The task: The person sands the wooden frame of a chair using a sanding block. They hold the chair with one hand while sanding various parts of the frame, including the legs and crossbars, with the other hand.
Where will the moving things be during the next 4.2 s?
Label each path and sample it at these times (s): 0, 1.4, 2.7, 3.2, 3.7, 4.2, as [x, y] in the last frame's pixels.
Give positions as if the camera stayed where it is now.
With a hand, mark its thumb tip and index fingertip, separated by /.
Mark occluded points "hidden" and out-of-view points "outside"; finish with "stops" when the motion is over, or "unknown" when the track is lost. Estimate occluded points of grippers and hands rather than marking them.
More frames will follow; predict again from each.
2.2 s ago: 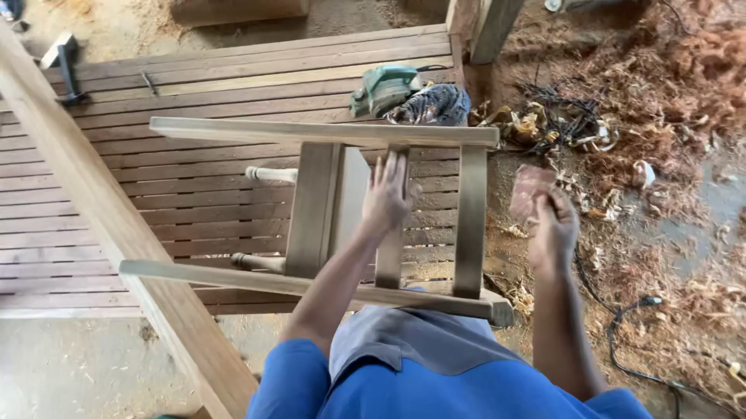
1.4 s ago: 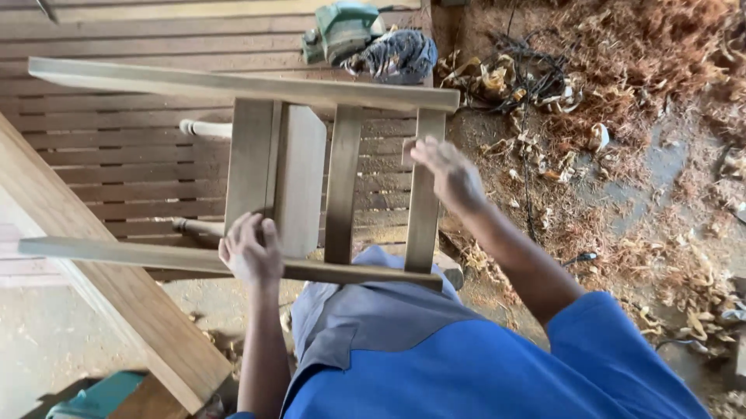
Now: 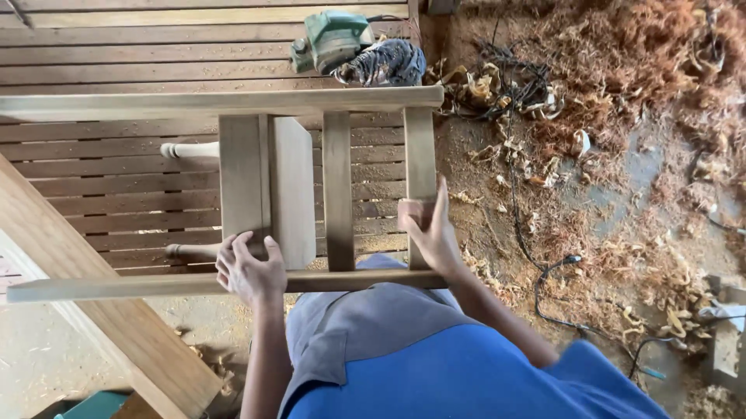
wooden chair: [273, 192] [267, 197] [254, 203] stops
reddish-brown sandpaper: [411, 213] [421, 256] [325, 232] [310, 235] [322, 232] hidden
left hand: [269, 242]/[251, 238] [243, 241]/[226, 229] [268, 246]/[250, 225] [301, 237]/[295, 231] [284, 225]/[279, 212] [234, 252]/[225, 240]
right hand: [406, 217]/[444, 176] [418, 261]/[432, 254] [325, 247]/[335, 230] [317, 233]/[327, 214] [322, 230]/[336, 220] [313, 257]/[321, 251]

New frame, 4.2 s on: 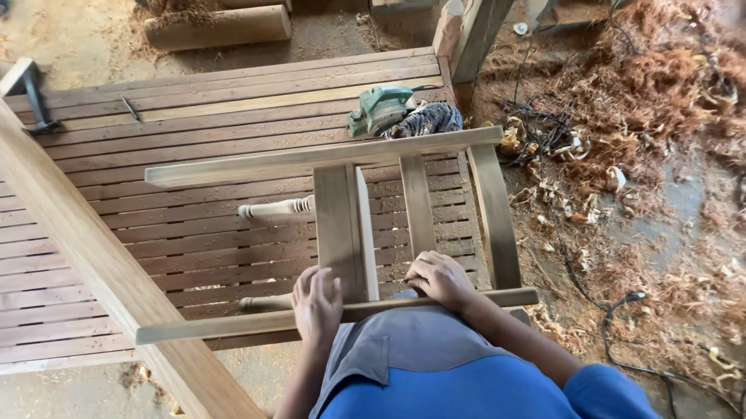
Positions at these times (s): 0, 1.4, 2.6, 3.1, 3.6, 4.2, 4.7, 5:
reddish-brown sandpaper: hidden [401, 241] [410, 237] [419, 244] [414, 264] [438, 286] [420, 286] [419, 287]
left hand: [337, 282]/[329, 271] [409, 257]/[397, 253] [411, 256]/[397, 236] [420, 274]/[407, 238] [411, 267]/[399, 243] [299, 269]/[282, 267] [236, 285]/[199, 320] [236, 287]/[198, 317]
right hand: [406, 284]/[414, 278] [408, 241]/[414, 252] [410, 249]/[424, 240] [418, 241]/[428, 229] [408, 271]/[406, 258] [434, 293]/[438, 283] [410, 292]/[425, 283] [409, 291]/[425, 283]

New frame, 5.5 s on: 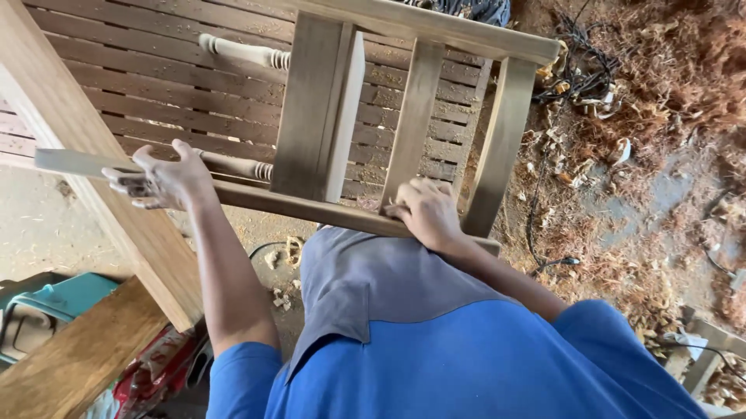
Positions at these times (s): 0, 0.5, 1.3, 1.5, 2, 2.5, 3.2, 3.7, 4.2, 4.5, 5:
reddish-brown sandpaper: [392, 208] [404, 153] [424, 83] [419, 99] [427, 89] [423, 98] [433, 60] [422, 58] [417, 55] [421, 49] [421, 78]
left hand: [175, 143]/[154, 148] [184, 138]/[153, 131] [195, 139]/[178, 136] [195, 139]/[179, 139] [192, 137]/[183, 137] [194, 134]/[182, 132] [202, 138]/[188, 136] [200, 137]/[185, 136] [193, 135]/[182, 135] [200, 136]/[189, 136] [199, 135]/[190, 135]
right hand: [385, 212]/[403, 209] [387, 153]/[411, 144] [414, 67]/[422, 96] [409, 88]/[415, 113] [410, 93]/[412, 86] [396, 99]/[414, 74] [410, 69]/[414, 56] [398, 82]/[408, 62] [399, 72]/[404, 52] [406, 58]/[410, 46] [408, 96]/[407, 74]

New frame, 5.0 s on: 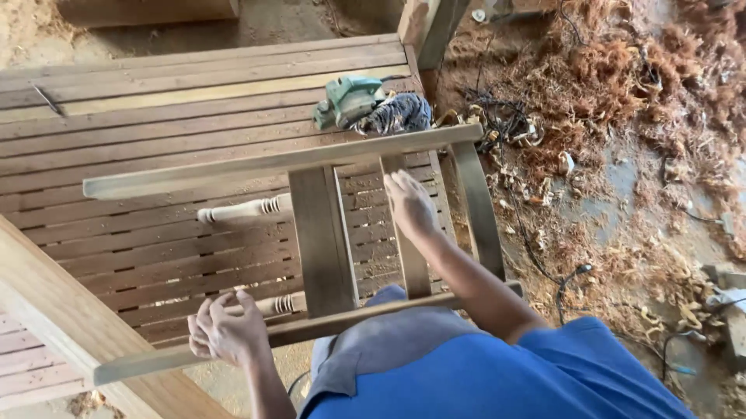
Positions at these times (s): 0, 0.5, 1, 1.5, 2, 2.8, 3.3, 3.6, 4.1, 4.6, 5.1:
reddish-brown sandpaper: [397, 177] [390, 164] [400, 172] [392, 164] hidden hidden hidden hidden hidden hidden hidden
left hand: [240, 294]/[231, 298] [241, 295]/[233, 297] [237, 293]/[228, 296] [240, 294]/[231, 300] [242, 294]/[232, 296] [241, 293]/[233, 297] [266, 268]/[249, 269] [314, 224]/[288, 234] [303, 221]/[293, 241] stops
right hand: [393, 193]/[386, 178] [385, 177]/[384, 174] [400, 184]/[391, 173] [389, 174]/[387, 166] [384, 195]/[381, 181] [385, 201]/[381, 186] [490, 221]/[483, 211] [475, 193]/[463, 169] [457, 173]/[456, 153] [455, 165]/[452, 151] [450, 168]/[447, 150]

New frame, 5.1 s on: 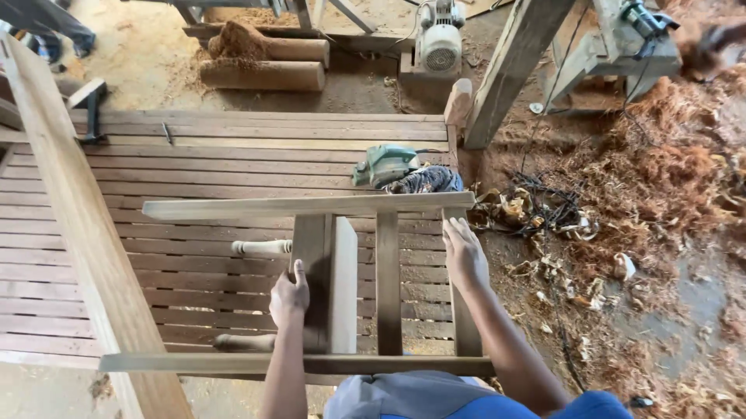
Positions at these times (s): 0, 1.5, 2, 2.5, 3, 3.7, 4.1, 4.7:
right hand: [444, 239]/[445, 222] [439, 229]/[438, 216] [439, 230]/[437, 216] [445, 224]/[441, 210] [441, 216]/[440, 207] [447, 229]/[442, 216] [451, 263]/[446, 244] [513, 332]/[509, 330]

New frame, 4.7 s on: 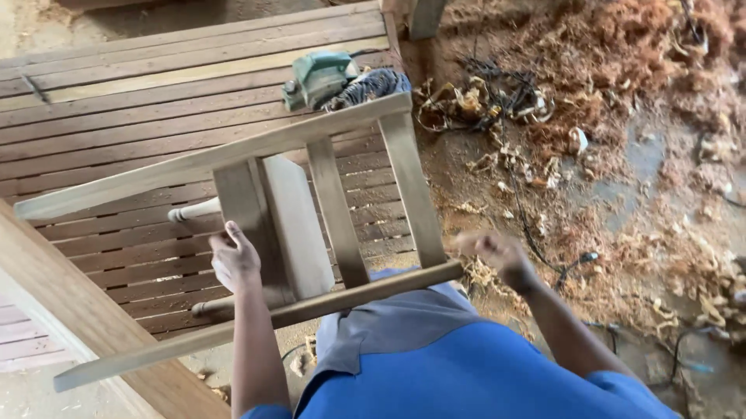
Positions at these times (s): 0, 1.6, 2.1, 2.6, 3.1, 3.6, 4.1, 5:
left hand: [226, 222]/[229, 239] [217, 271]/[218, 284] unknown
right hand: [466, 245]/[462, 243] [435, 260]/[439, 263] [419, 267]/[423, 262] [435, 264]/[440, 259] [418, 267]/[422, 263] [409, 268]/[414, 263] [416, 265]/[416, 267] [372, 288]/[375, 286]

